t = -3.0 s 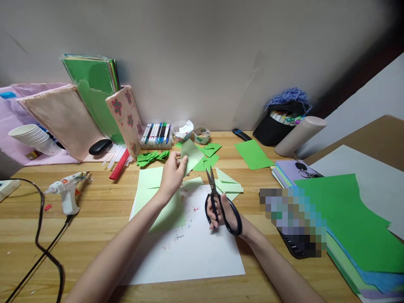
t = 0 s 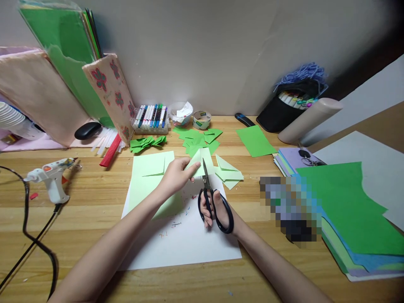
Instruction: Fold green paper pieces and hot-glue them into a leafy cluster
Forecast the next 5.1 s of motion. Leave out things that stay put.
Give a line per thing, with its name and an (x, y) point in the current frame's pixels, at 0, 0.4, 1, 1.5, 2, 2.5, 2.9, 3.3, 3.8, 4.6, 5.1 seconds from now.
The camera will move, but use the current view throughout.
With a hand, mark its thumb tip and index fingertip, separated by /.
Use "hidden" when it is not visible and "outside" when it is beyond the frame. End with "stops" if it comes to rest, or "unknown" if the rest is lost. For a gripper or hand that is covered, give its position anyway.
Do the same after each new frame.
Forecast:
black scissors: (211, 199) (211, 199) (210, 198) (211, 199) (211, 199) (212, 199) (212, 198) (213, 198) (215, 195) (247, 174) (220, 194)
folded pale green paper: (200, 162) (200, 162) (199, 164) (200, 170) (201, 170) (203, 175) (203, 175) (204, 177) (168, 156) (160, 169) hidden
folded pale green paper: (227, 164) (227, 164) (227, 164) (227, 164) (227, 164) (227, 164) (227, 164) (227, 164) (227, 164) (222, 165) (203, 148)
left hand: (202, 162)/(193, 174) (201, 162)/(191, 174) (197, 158)/(188, 170) (200, 163)/(188, 174) (200, 162)/(188, 173) (205, 164)/(192, 177) (205, 163)/(192, 176) (206, 166)/(194, 179) (175, 149)/(163, 161) (221, 170)/(222, 162) (196, 152)/(190, 154)
right hand: (217, 191)/(202, 204) (214, 193)/(203, 204) (208, 196)/(204, 204) (217, 194)/(202, 205) (209, 195)/(203, 203) (213, 196)/(202, 203) (208, 195)/(203, 202) (211, 194)/(204, 202) (219, 189)/(207, 201) (258, 165)/(237, 175) (233, 184)/(208, 195)

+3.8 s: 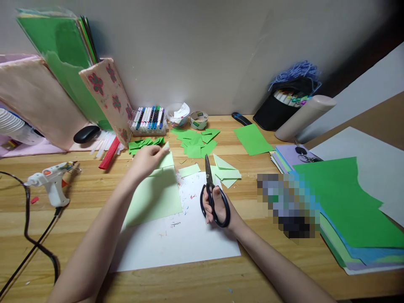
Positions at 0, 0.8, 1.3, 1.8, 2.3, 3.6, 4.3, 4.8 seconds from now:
black scissors: (212, 194) (243, 172) (217, 192) (207, 200) stops
folded pale green paper: (166, 157) (158, 170) hidden hidden hidden hidden hidden hidden
folded pale green paper: (224, 164) (220, 165) (198, 148) (196, 159) (198, 159) (194, 159) (196, 166) (197, 165)
left hand: (172, 150)/(161, 162) (219, 170)/(220, 162) (192, 152)/(187, 155) (195, 164)/(190, 159) (196, 164)/(191, 160) (194, 160)/(190, 168) (197, 165)/(187, 177) (198, 164)/(187, 177)
right hand: (216, 188)/(205, 200) (254, 163)/(234, 173) (229, 182)/(206, 194) (214, 190)/(198, 204) (214, 190)/(199, 204) (203, 197)/(199, 206) (208, 195)/(198, 206) (203, 197)/(198, 206)

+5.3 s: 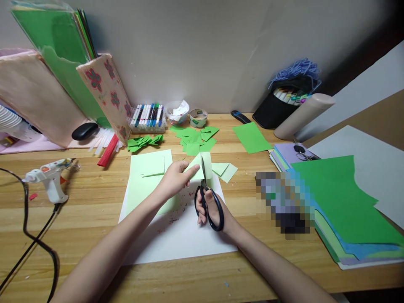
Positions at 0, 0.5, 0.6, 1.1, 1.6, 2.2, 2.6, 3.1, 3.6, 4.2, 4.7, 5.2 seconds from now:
black scissors: (206, 197) (206, 196) (204, 197) (204, 198) (206, 198) (205, 197) (219, 184) (237, 175) (210, 193) stops
folded pale green paper: (199, 167) (198, 168) (195, 170) (196, 176) (196, 176) (196, 177) (161, 168) (159, 175) hidden hidden hidden hidden
folded pale green paper: (220, 168) (220, 168) (220, 168) (220, 168) (220, 168) (220, 168) (220, 168) (221, 164) (195, 140) (198, 151) stops
left hand: (201, 166)/(190, 178) (201, 167)/(189, 177) (196, 161)/(185, 173) (196, 164)/(185, 174) (197, 164)/(189, 175) (196, 163)/(187, 174) (163, 156)/(159, 154) (220, 166)/(216, 165) (194, 150)/(191, 153) (198, 163)/(196, 167) (197, 164)/(194, 169) (197, 165)/(192, 170)
right hand: (207, 191)/(198, 201) (202, 192)/(198, 201) (201, 193)/(196, 202) (208, 192)/(196, 202) (201, 194)/(196, 202) (200, 192)/(196, 202) (226, 175)/(210, 189) (254, 163)/(228, 176) (215, 183)/(201, 197) (213, 184)/(201, 198) (215, 185)/(200, 199) (212, 186)/(200, 200)

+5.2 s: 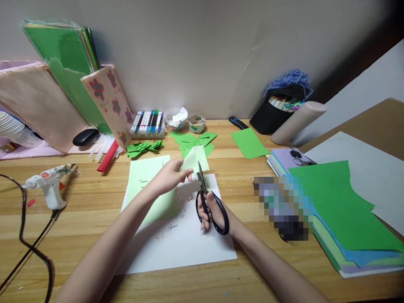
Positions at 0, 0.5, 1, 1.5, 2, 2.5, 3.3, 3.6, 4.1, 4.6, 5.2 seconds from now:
folded pale green paper: (195, 160) (193, 159) (193, 160) (195, 162) (194, 163) (194, 168) (193, 170) (195, 171) (197, 172) (198, 175) (198, 176)
left hand: (196, 170)/(191, 176) (195, 169)/(190, 175) (195, 163)/(189, 172) (197, 165)/(190, 174) (196, 165)/(185, 175) (196, 165)/(185, 177) (192, 160)/(184, 173) (194, 162)/(186, 175) (196, 163)/(190, 176) (197, 164)/(190, 177) (199, 165)/(191, 179)
right hand: (210, 192)/(199, 206) (205, 193)/(199, 206) (210, 198)/(197, 208) (210, 195)/(198, 208) (206, 196)/(199, 207) (210, 196)/(198, 208) (202, 199)/(197, 209) (209, 198)/(197, 208) (205, 198)/(197, 207) (206, 197)/(197, 206) (203, 196)/(196, 204)

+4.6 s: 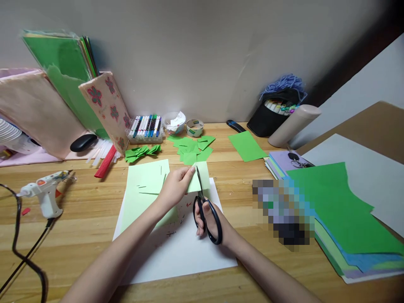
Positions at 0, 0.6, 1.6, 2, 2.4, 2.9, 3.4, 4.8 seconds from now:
black scissors: (203, 206) (205, 205) (207, 205) (208, 204) (212, 201) (229, 191) (230, 175) (229, 167)
folded pale green paper: (196, 180) (196, 181) (198, 185) (197, 184) (196, 181) (203, 185) (157, 177) (151, 182)
pale green paper strip: (204, 175) (205, 176) (207, 179) (187, 151) stops
left hand: (195, 169)/(188, 182) (197, 170)/(189, 184) (201, 172)/(193, 186) (200, 170)/(193, 185) (197, 169)/(191, 183) (206, 181)/(204, 181) (165, 169)/(160, 161) (155, 188)/(149, 176)
right hand: (205, 202)/(196, 212) (201, 201)/(195, 210) (203, 200)/(198, 210) (211, 199)/(199, 208) (200, 198)/(202, 204) (216, 186)/(215, 191) (225, 176)/(230, 179) (203, 197)/(203, 197)

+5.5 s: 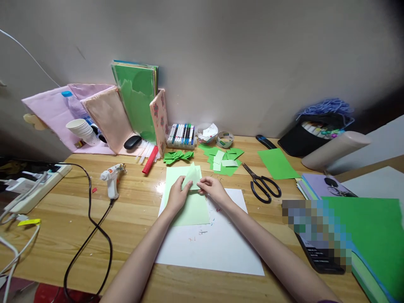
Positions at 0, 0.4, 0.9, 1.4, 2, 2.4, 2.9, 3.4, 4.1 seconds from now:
folded pale green paper: (193, 178) (207, 183) (233, 195) (229, 202) (229, 194) (229, 196) (229, 199) (229, 199) (233, 201)
left hand: (191, 182)/(191, 182) (188, 180)/(183, 176) (235, 206)/(236, 189) (231, 199)/(230, 197) (227, 194)/(228, 196) (233, 200)/(226, 195) (232, 199)/(228, 198) (231, 199)/(228, 198) (227, 200)/(227, 205)
right hand: (196, 183)/(200, 185) (211, 185)/(215, 184) (234, 202)/(238, 193) (245, 207)/(233, 201) (238, 197)/(238, 202) (236, 197)/(239, 203) (237, 195)/(239, 199) (236, 196)/(239, 199) (231, 208)/(231, 204)

